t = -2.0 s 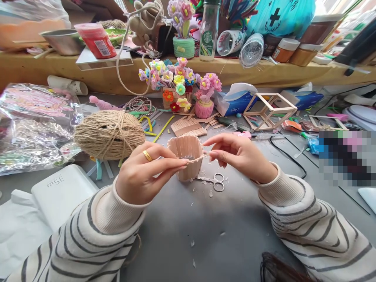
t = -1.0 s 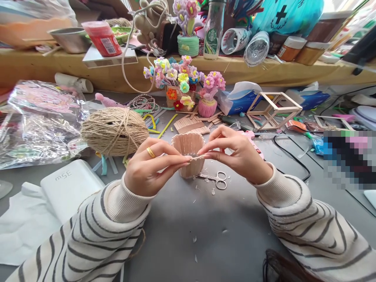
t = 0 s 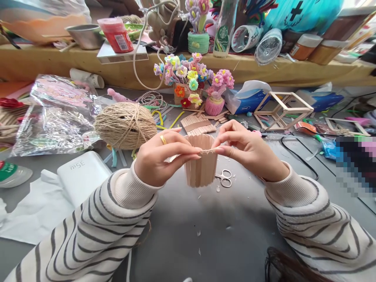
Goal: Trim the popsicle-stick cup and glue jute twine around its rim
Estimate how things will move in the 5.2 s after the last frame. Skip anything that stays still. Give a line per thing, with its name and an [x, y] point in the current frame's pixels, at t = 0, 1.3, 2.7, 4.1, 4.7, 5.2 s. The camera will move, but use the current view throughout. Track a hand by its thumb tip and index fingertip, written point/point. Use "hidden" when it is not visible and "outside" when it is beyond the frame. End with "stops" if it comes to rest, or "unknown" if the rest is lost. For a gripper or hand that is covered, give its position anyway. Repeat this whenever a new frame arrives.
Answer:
jute twine strand: [207, 151] [205, 145] [212, 166] [204, 174] [205, 208] [205, 208]
pink hot glue gun: [258, 135] [258, 135] [249, 136] [277, 118] [260, 153] [264, 151]
left hand: [197, 155]/[199, 156] [195, 151]/[199, 149] [200, 170]/[203, 173] [184, 178]/[193, 178] [201, 186]/[175, 145] [205, 181]/[185, 168]
right hand: [212, 150]/[211, 151] [218, 149]/[207, 149] [247, 141]/[248, 138] [267, 130]/[273, 134] [248, 167]/[268, 156] [249, 165]/[272, 154]

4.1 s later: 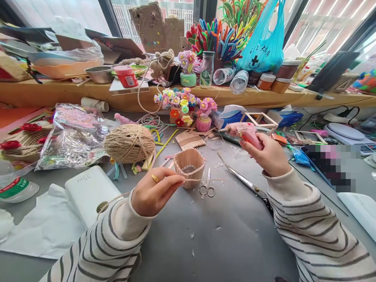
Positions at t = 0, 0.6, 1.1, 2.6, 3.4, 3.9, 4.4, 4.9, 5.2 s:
jute twine strand: [195, 180] [197, 209] stops
pink hot glue gun: [247, 133] [237, 160] [239, 158] [241, 158] [242, 158] [243, 157] stops
left hand: [178, 182]/[185, 181] [192, 190]/[171, 157] [196, 186]/[179, 176] [197, 187]/[178, 178] stops
right hand: [240, 142]/[247, 145] [228, 171]/[243, 162] [228, 170]/[245, 160] [230, 170]/[245, 159] [231, 170]/[248, 160] [233, 170]/[247, 156] [233, 171]/[248, 159] stops

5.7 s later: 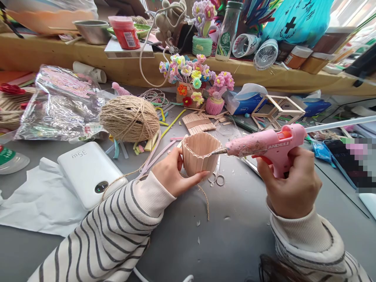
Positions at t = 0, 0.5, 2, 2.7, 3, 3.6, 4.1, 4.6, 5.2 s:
pink hot glue gun: [271, 143] [271, 142] [273, 142] [274, 142] [275, 142] [276, 141] [277, 142] stops
right hand: [256, 158]/[275, 149] [257, 158]/[275, 148] [260, 158]/[278, 148] [263, 157]/[280, 149] [264, 158]/[280, 147] [265, 158]/[281, 149] [264, 157]/[282, 148] [267, 156]/[284, 145] [268, 156]/[283, 145]

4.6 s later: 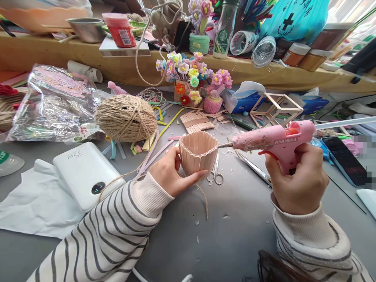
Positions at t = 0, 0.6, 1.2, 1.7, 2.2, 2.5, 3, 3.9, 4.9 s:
jute twine strand: [205, 197] [205, 197] [205, 197] [205, 197] [205, 197] [205, 197] [205, 197] [205, 197] [196, 195]
pink hot glue gun: [278, 139] [278, 139] [278, 139] [279, 139] [279, 139] [279, 139] [279, 132] [262, 135] [262, 132]
left hand: [204, 173]/[182, 164] [204, 173]/[182, 164] [204, 173]/[183, 162] [204, 173]/[185, 159] [203, 174]/[184, 161] [204, 173]/[184, 160] [200, 169]/[181, 160] [192, 161]/[183, 151] [176, 188]/[172, 195]
right hand: [266, 154]/[282, 143] [267, 154]/[281, 143] [267, 154]/[282, 142] [269, 153]/[282, 143] [269, 153]/[282, 143] [268, 153]/[283, 143] [264, 143]/[282, 142] [257, 140]/[263, 147] [248, 173]/[236, 160]

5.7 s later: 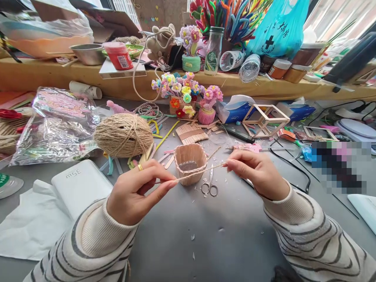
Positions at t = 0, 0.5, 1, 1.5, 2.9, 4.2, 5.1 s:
left hand: [172, 181]/[175, 184] [172, 178]/[175, 175] [174, 179]/[175, 180] [175, 177]/[176, 177] [176, 173]/[183, 169] stops
right hand: [225, 164]/[225, 170] [224, 162]/[226, 163] [222, 163]/[228, 166] [221, 162]/[227, 165] [219, 160]/[223, 162] [211, 154]/[215, 158] [220, 155]/[219, 153]

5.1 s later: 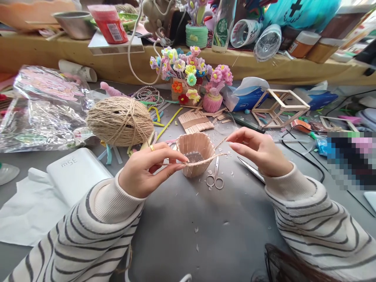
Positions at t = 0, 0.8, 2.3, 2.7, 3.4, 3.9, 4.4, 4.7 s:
right hand: [230, 146]/[228, 143] [209, 164]/[204, 156] unknown

